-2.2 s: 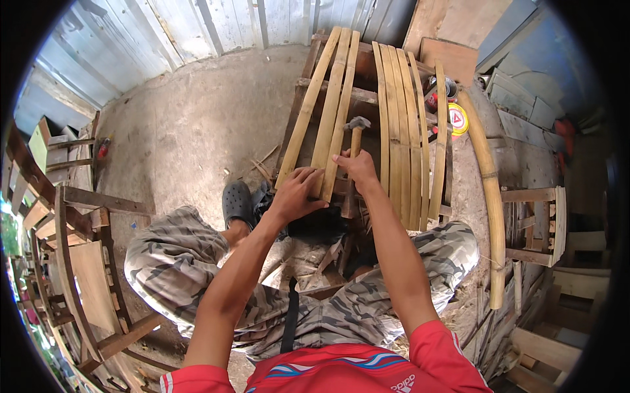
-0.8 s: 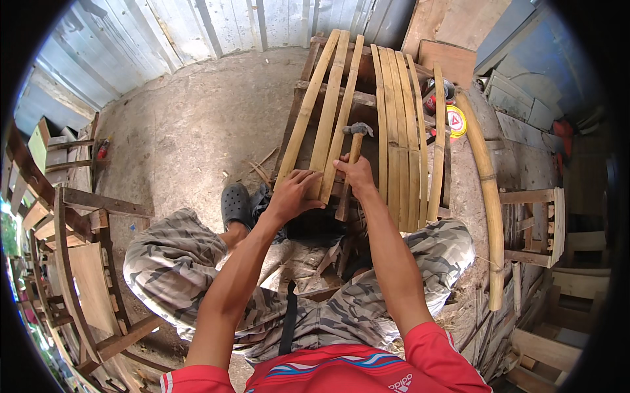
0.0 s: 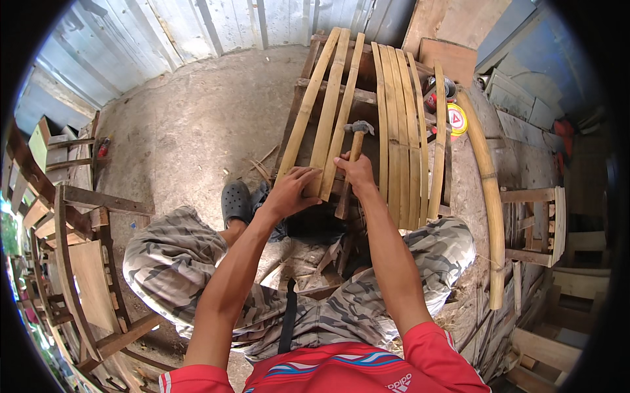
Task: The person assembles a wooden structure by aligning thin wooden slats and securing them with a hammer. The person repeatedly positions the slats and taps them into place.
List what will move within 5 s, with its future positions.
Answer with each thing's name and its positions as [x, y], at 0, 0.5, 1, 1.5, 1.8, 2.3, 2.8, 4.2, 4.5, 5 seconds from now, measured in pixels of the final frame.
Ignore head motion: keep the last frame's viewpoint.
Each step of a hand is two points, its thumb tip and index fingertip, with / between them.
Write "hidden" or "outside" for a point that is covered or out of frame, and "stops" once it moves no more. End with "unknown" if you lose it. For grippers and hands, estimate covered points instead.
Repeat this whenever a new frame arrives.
claw hammer with wooden handle: [353, 159] [353, 159] [363, 160] [350, 177] [347, 181] [346, 185] [344, 187] [348, 201] stops
left hand: [318, 202]/[320, 169] [318, 202]/[320, 170] [313, 183]/[313, 164] [303, 163]/[302, 159] [307, 169]/[303, 168] [320, 183]/[319, 177] [318, 183]/[317, 178] [322, 188]/[322, 183] stops
right hand: [334, 159]/[343, 156] [335, 160]/[344, 157] [343, 157]/[350, 158] [331, 179]/[339, 179] [329, 186]/[336, 184] [330, 190]/[333, 181] [328, 191]/[331, 182] [338, 201]/[346, 205] stops

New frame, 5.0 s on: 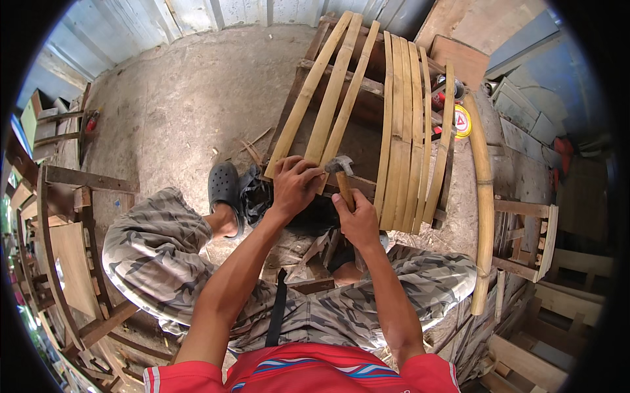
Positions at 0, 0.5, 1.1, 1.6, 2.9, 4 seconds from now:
left hand: [320, 177]/[321, 172] [322, 179]/[321, 174] [320, 179]/[321, 173] [320, 180]/[322, 174] [319, 178]/[321, 173] [343, 141]/[334, 102]

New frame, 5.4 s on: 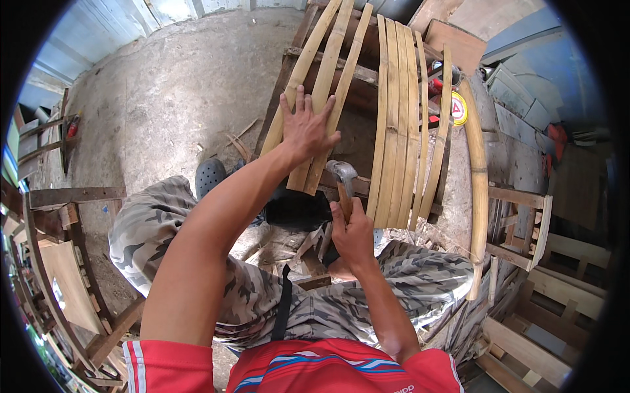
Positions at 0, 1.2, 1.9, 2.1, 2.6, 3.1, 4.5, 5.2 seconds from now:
claw hammer with wooden handle: [345, 199] [339, 203] [334, 202] [340, 204] [334, 203] [352, 200] [353, 222] [334, 205]
right hand: [332, 205]/[341, 210] [324, 209]/[334, 212] [323, 207]/[333, 210] [327, 208]/[335, 215] [322, 206]/[331, 211] [330, 205]/[338, 210] [324, 218]/[330, 219] [319, 208]/[326, 214]

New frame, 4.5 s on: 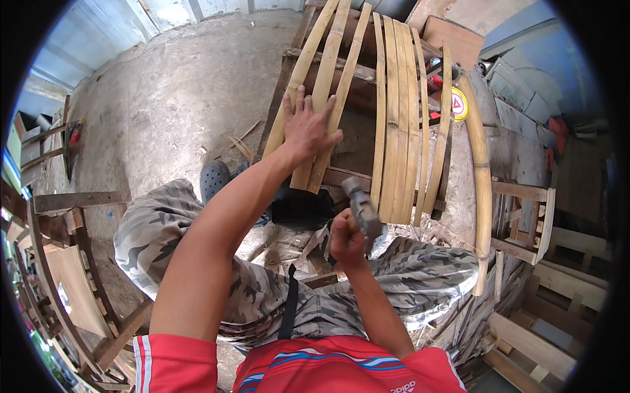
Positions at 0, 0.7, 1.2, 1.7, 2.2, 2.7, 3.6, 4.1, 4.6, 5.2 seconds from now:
claw hammer with wooden handle: [356, 218] [337, 202] [351, 195] [333, 200] [338, 201] [330, 202] [325, 201] [315, 253] [311, 255] [332, 229]
right hand: [328, 215]/[334, 216] [323, 205]/[330, 211] [330, 203]/[337, 210] [324, 203]/[332, 212] [325, 203]/[332, 212] [318, 205]/[329, 214] [315, 203]/[325, 212] [309, 261]/[319, 262] [307, 264]/[318, 264] [324, 235]/[333, 238]

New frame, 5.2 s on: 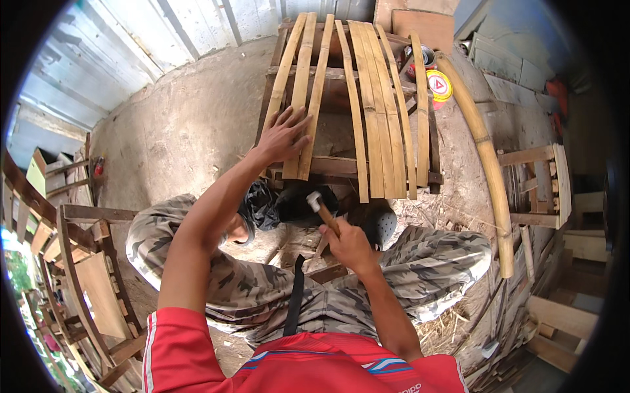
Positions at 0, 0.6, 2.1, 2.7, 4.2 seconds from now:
claw hammer with wooden handle: [330, 221] [329, 186] [342, 171] [342, 136] [370, 152]
left hand: [308, 138]/[310, 115] [316, 131]/[312, 107] [319, 124]/[304, 98] [323, 138]/[310, 108] [316, 159]/[307, 132]
right hand: [322, 227]/[334, 231] [318, 187]/[328, 193] [334, 174]/[337, 184] [340, 115]/[336, 127] [360, 151]/[364, 157]

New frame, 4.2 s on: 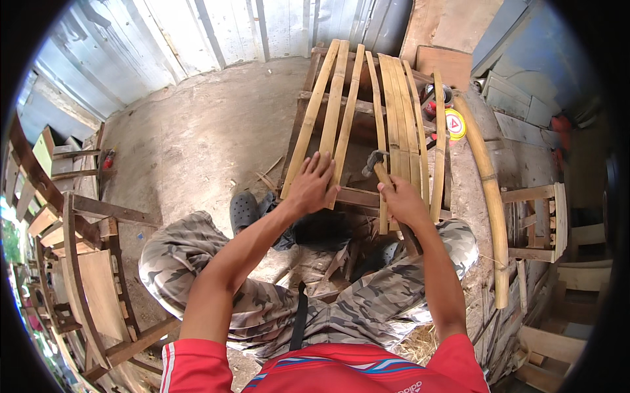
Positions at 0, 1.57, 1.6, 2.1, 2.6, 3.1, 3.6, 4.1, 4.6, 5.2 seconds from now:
claw hammer with wooden handle: [389, 187] [409, 215] [409, 214] [405, 213] [405, 214] [402, 213] stops
left hand: [337, 187]/[330, 160] [303, 222]/[301, 217] [304, 222]/[302, 217] [304, 230]/[304, 230] [305, 232]/[303, 233] [309, 231]/[306, 230] [311, 230]/[304, 229] [308, 224]/[305, 220] [315, 229]/[314, 228] [317, 222]/[315, 223]
right hand: [380, 184]/[383, 190] [401, 215]/[407, 206] [401, 214]/[408, 204] [397, 213]/[401, 203] [400, 214]/[404, 206] [396, 213]/[400, 206] stops

